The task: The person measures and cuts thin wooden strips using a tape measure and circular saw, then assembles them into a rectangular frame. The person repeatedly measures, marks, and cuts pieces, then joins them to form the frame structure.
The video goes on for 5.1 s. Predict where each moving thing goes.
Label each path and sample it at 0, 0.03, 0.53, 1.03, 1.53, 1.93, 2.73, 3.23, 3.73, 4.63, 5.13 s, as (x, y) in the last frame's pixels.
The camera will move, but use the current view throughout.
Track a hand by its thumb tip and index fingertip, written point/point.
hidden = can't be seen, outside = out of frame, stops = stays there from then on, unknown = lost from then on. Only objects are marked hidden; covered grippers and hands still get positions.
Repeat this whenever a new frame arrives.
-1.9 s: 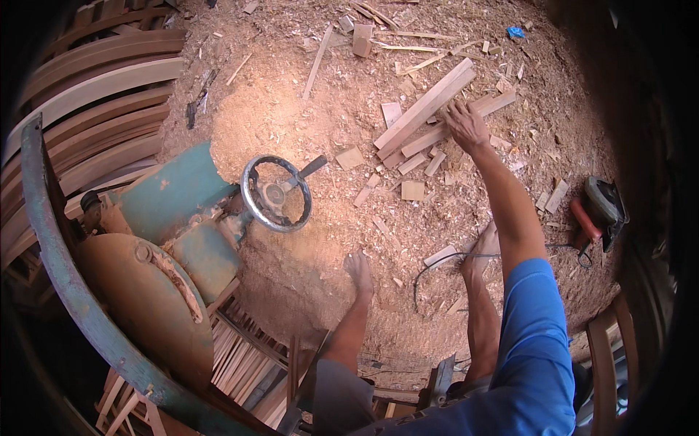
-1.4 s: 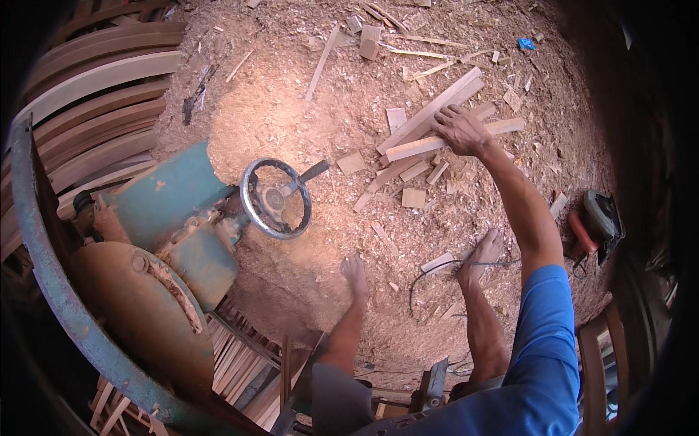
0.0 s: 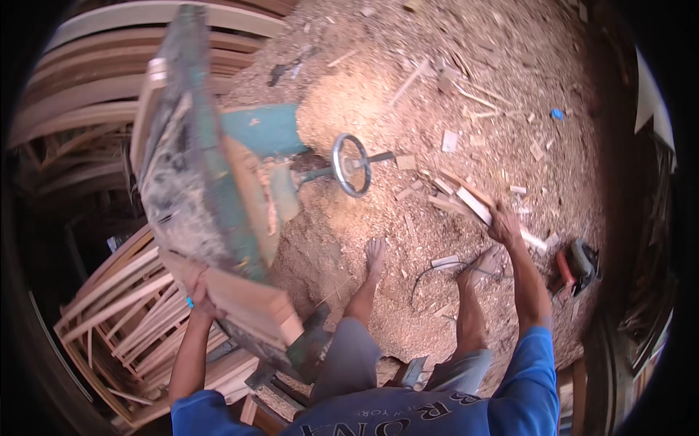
bundle of short wooden strips: (484, 213) (485, 214) (551, 284) (139, 327) (169, 302) (151, 300) (180, 308) (187, 295) (181, 310) (132, 287) (160, 283)
left hand: (226, 298)/(203, 276) (229, 298)/(208, 274) (271, 278)/(242, 248) (123, 319)/(134, 287) (151, 282)/(165, 261) (141, 289)/(143, 272) (179, 301)/(179, 275) (197, 299)/(189, 269) (189, 305)/(183, 278) (125, 288)/(117, 257) (143, 268)/(155, 249)
right hand: (492, 221)/(490, 206) (496, 228)/(495, 215) (537, 293)/(547, 287) (160, 361)/(174, 325) (170, 316)/(183, 302) (165, 318)/(161, 294) (153, 293)/(172, 288) (132, 261)/(171, 260) (146, 292)/(164, 282) (98, 280)/(114, 231) (167, 304)/(186, 295)

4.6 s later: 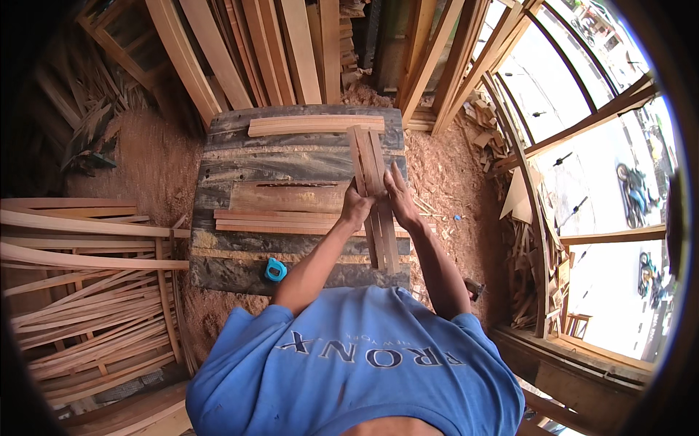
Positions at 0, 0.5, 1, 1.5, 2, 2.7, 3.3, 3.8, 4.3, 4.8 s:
bundle of short wooden strips: (374, 196) (360, 210) (362, 216) (357, 208) (361, 207) (377, 207) (372, 217) (366, 218) (357, 219) (350, 222)
left hand: (382, 192)/(378, 177) (360, 195)/(358, 192) (362, 205)/(361, 200) (361, 203)/(359, 196) (368, 206)/(364, 193) (346, 198)/(360, 182) (355, 204)/(354, 192) (359, 203)/(358, 201) (355, 205)/(357, 203) (360, 209)/(355, 208)
right hand: (386, 175)/(386, 167) (372, 220)/(371, 224) (370, 229)/(380, 212) (363, 244)/(379, 200) (368, 244)/(386, 200) (387, 224)/(384, 210) (378, 232)/(379, 217) (366, 238)/(380, 212) (359, 247)/(373, 215) (359, 248)/(369, 215)

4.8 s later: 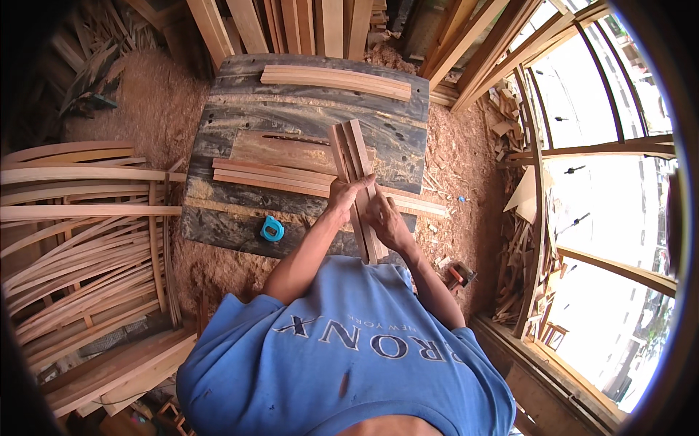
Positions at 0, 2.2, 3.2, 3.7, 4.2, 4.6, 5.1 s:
bundle of short wooden strips: (359, 191) (348, 97) (353, 90) (355, 91) stops
left hand: (373, 179)/(367, 176) (321, 103)/(327, 94) (316, 101)/(322, 96) (311, 102)/(314, 97) (373, 189)/(375, 187) (434, 230)/(438, 230) (481, 256)/(479, 248)
right hand: (365, 219)/(381, 186) (367, 111)/(363, 93) (376, 109)/(370, 109) (369, 109)/(371, 108) (377, 225)/(376, 223) (427, 268)/(424, 263) (477, 303)/(476, 304)

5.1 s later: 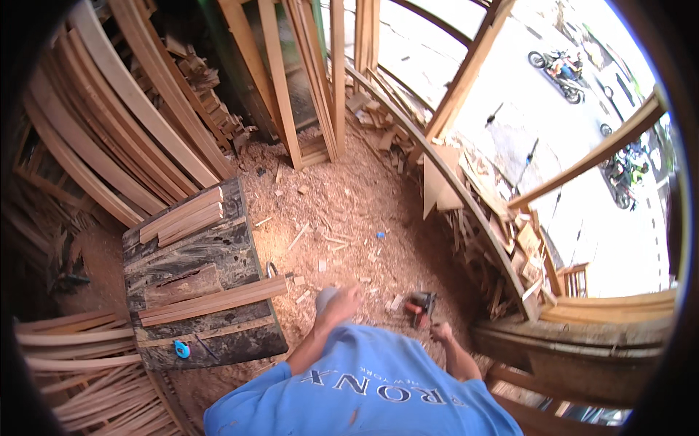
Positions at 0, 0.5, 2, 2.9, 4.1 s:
long wooden strip: (309, 76) (309, 76) (301, 14) (216, 73) (152, 240)
long wooden strip with a knot: (317, 76) (317, 76) (306, 18) (216, 61) (141, 211)
left hand: (361, 298)/(360, 290) (344, 236)/(341, 230) (308, 172)/(305, 178) (217, 117)/(186, 130) (105, 199)/(103, 215)
right hand: (431, 330)/(431, 330) (387, 253)/(389, 255) (309, 31)/(311, 33) (252, 132)/(245, 134) (199, 220)/(199, 216)

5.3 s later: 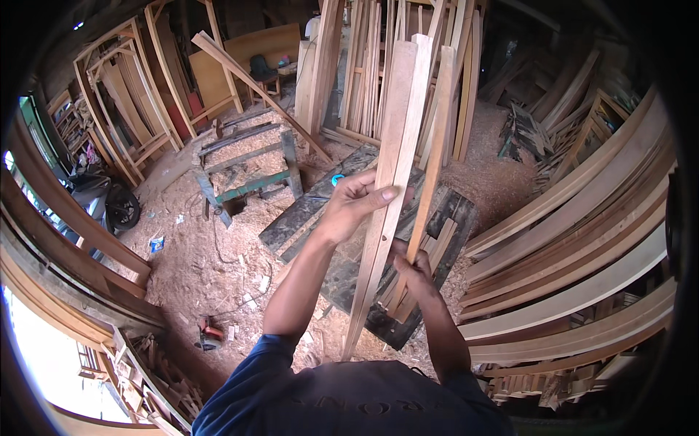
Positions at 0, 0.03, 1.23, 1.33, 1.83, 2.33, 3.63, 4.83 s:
long wooden strip: (379, 207) (377, 210) (295, 197) (297, 199) (307, 202) (299, 209) (313, 193) (324, 191)
long wooden strip with a knot: (392, 213) (393, 213) (328, 199) (328, 201) (340, 205) (336, 204) (369, 198) (396, 202)
medium-length pale wooden strip: (430, 180) (426, 180) (421, 100) (449, 84) (438, 81) (453, 76) (493, 79) (497, 82)
left hand: (391, 189)/(399, 174) (394, 193)/(399, 178) (332, 114)/(324, 101) (326, 105)/(324, 94) (340, 72)/(343, 68) (333, 78)/(312, 63) (332, 51)/(345, 45) (338, 46)/(339, 33)
right hand: (400, 251)/(396, 246) (387, 255)/(382, 249) (445, 200)/(458, 178) (477, 173)/(488, 159) (492, 111)/(494, 97) (513, 109)/(509, 88) (358, 37)/(390, 44) (405, 59)/(410, 37)

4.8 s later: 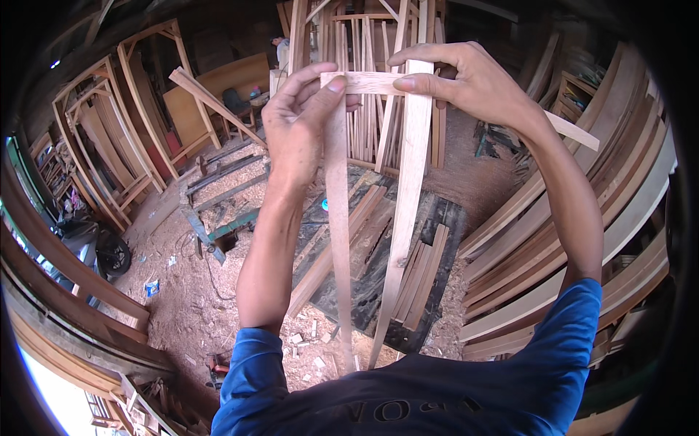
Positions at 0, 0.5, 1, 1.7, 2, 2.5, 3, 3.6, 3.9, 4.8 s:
long wooden strip: (339, 218) (287, 229) (278, 215) (287, 220) (299, 212) (300, 205) (329, 208) (333, 207) (339, 205) (327, 212)
long wooden strip with a knot: (405, 218) (467, 236) (472, 229) (470, 231) (470, 232) (476, 229) (496, 235) (497, 242) (497, 244) (499, 248)
medium-length pale wooden strip: (475, 96) (391, 84) (384, 64) (394, 73) (446, 84) (443, 84) (462, 83) (476, 87) stops
left hand: (338, 81)/(335, 68) (252, 97)/(257, 82) (233, 66)/(239, 52) (249, 72)/(258, 61) (267, 69)/(275, 58) (272, 69)/(280, 59) (315, 62)/(322, 52) (323, 62)/(330, 54) (332, 61)/(336, 52) (310, 61)/(319, 50)
right hand: (400, 89)/(397, 67) (498, 108)/(491, 89) (503, 99)/(490, 78) (500, 100)/(494, 79) (510, 104)/(507, 91) (523, 119)/(515, 85) (552, 126)/(545, 101) (557, 130)/(551, 107) (556, 129)/(552, 107) (565, 138)/(559, 108)

